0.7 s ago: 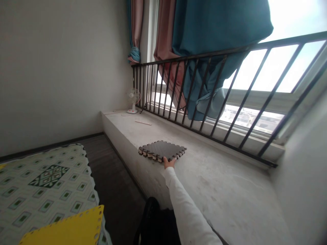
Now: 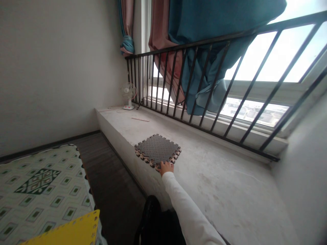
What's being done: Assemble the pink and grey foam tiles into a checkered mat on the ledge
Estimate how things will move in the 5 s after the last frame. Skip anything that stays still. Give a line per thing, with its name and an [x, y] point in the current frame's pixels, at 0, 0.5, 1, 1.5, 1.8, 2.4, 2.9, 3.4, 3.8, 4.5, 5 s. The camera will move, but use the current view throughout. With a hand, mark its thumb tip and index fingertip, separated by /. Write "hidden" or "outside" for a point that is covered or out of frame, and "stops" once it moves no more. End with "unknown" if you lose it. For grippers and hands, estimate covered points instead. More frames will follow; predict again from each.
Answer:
grey foam tile: [158, 148] [197, 177] [259, 234] [267, 241] [268, 241] [262, 232] [270, 236] stops
pink foam tile: [158, 152] [158, 152] [158, 152] [158, 152] [158, 152] [159, 152] [191, 177] [209, 195] [199, 188] [187, 177] [187, 179]
right hand: [159, 170]/[160, 163] [212, 212]/[210, 199] outside outside outside outside/[263, 240] outside/[266, 243] outside/[267, 244] outside/[266, 244] outside/[265, 244] outside/[265, 244]

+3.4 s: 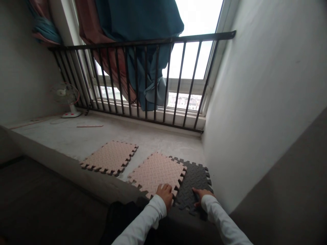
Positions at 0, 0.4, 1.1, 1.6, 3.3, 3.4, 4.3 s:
pink foam tile: [158, 174] [152, 173] [143, 167] [144, 169] [146, 171] [147, 171] [140, 172]
pink foam tile: [111, 157] [111, 157] [111, 157] [111, 157] [111, 157] [111, 157] [159, 161]
left hand: [171, 205]/[173, 195] [167, 192]/[169, 181] [157, 189]/[161, 183] [158, 192]/[161, 185] [165, 198]/[162, 183] [163, 196]/[162, 182] [172, 178]/[171, 174]

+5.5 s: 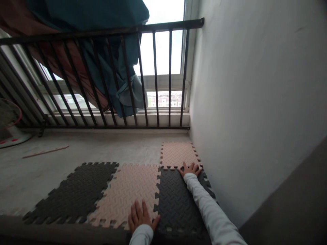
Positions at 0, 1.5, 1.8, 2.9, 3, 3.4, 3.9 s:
grey foam tile: [76, 191] [76, 191] [76, 191] [81, 189] [80, 189] [113, 153] [144, 152]
left hand: [156, 214]/[143, 202] [156, 214]/[143, 201] [156, 215]/[143, 202] [86, 216]/[96, 207] [84, 215]/[94, 209] [127, 160]/[130, 156] [159, 161]/[162, 159]
right hand: [178, 167]/[185, 162] [162, 173]/[166, 165] [173, 167]/[177, 161] [181, 163]/[185, 158] stops

